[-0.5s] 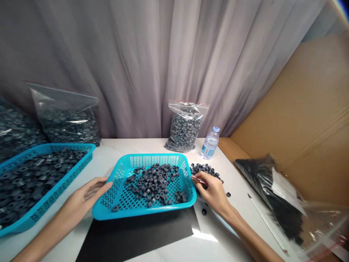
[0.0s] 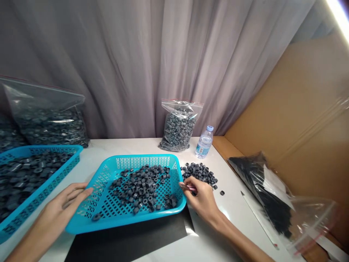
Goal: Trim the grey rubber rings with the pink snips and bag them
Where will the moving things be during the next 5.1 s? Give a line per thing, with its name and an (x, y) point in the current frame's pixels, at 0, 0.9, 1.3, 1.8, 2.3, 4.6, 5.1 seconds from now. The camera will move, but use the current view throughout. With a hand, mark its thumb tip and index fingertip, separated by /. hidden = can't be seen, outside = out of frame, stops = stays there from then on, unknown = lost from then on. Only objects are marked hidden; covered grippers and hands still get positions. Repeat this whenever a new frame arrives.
small turquoise plastic basket: (133, 191) (132, 189) (138, 185) (134, 185) (136, 185) (133, 180) (133, 180)
pink snips: (189, 188) (187, 195) (188, 191) (186, 188) (188, 186) (219, 165) (218, 165)
left hand: (95, 187)/(89, 186) (93, 186)/(86, 188) (95, 192)/(90, 190) (155, 185)/(146, 165) (157, 187)/(155, 176) unknown
right hand: (182, 184)/(184, 191) (179, 192)/(181, 191) (181, 189)/(184, 191) (179, 188)/(183, 191) (180, 184)/(185, 191) (210, 169)/(210, 172) (209, 170)/(210, 172)

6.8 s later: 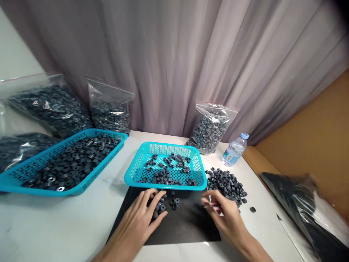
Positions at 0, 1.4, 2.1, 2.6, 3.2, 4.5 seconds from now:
pink snips: (214, 206) (196, 209) (195, 205) (195, 204) (196, 207) hidden
left hand: (163, 209)/(165, 193) (184, 165)/(183, 157) (190, 166)/(192, 160) (188, 153)/(188, 152) (163, 202)/(167, 196) (168, 194)/(169, 189)
right hand: (204, 202)/(203, 199) (196, 211)/(194, 207) (195, 208)/(195, 204) (197, 208)/(198, 206) (198, 210)/(195, 205) (187, 215)/(186, 215)

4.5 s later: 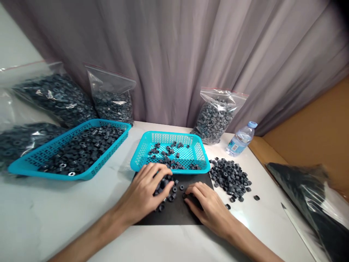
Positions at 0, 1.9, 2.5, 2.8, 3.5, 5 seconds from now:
left hand: (170, 179)/(171, 175) (148, 187)/(157, 184) (151, 163)/(157, 162) (172, 155)/(171, 152) (170, 164)/(171, 159) (150, 183)/(160, 185)
right hand: (189, 199)/(187, 199) (175, 157)/(178, 156) (179, 183)/(178, 181) (178, 165)/(175, 153) (173, 163)/(174, 161) (178, 181)/(169, 182)

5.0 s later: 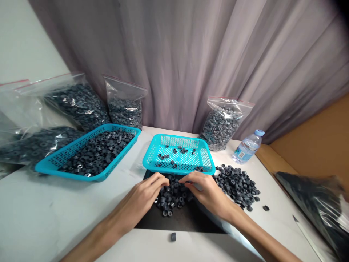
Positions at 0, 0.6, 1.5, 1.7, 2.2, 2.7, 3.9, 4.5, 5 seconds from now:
left hand: (161, 185)/(170, 189) (178, 169)/(178, 172) (180, 172)/(182, 170) (179, 170)/(180, 168) (175, 175)/(175, 173) (173, 158)/(175, 160) (165, 181)/(173, 176) (172, 191)/(177, 182) (173, 169)/(171, 167)
right hand: (187, 185)/(179, 186) (192, 170)/(193, 167) (186, 170)/(186, 167) (187, 170)/(188, 168) (195, 175)/(189, 172) (188, 175)/(187, 170) (180, 190)/(176, 186) (193, 162)/(193, 162) (190, 168)/(190, 167)

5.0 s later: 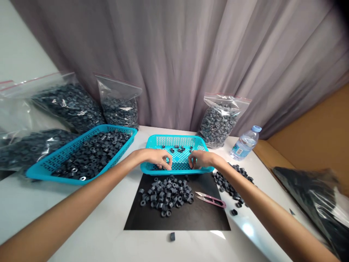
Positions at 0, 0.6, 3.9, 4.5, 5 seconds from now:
left hand: (170, 169)/(169, 167) (167, 172)/(167, 169) (174, 149)/(173, 145) unknown

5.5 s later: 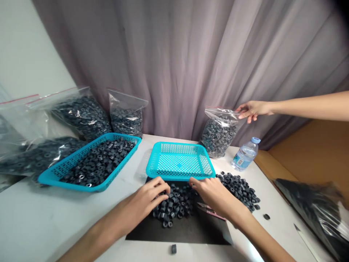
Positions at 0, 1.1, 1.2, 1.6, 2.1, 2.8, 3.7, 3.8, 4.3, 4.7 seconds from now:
small turquoise plastic basket: (180, 162) (180, 162) (180, 162) (181, 157) (182, 151) stops
bunch of grey rubber rings: (172, 203) (169, 201) (170, 202) (177, 201) (181, 201) (186, 190) (183, 187) (183, 184) (187, 184) (183, 185)
left hand: (167, 193)/(174, 194) (170, 222)/(165, 182) (171, 224)/(166, 182) (177, 207)/(170, 179) (184, 235)/(171, 180) (188, 206)/(180, 169) (183, 206)/(177, 169) (184, 202)/(178, 168) (194, 205)/(188, 172) (188, 202)/(176, 169)
right hand: (199, 186)/(194, 187) (185, 196)/(186, 198) (187, 190)/(187, 191) (194, 173)/(194, 172) (197, 177)/(193, 175) (197, 217)/(194, 179) (197, 192)/(193, 179) (197, 190)/(193, 182) (199, 182)/(194, 176) (199, 181)/(195, 176)

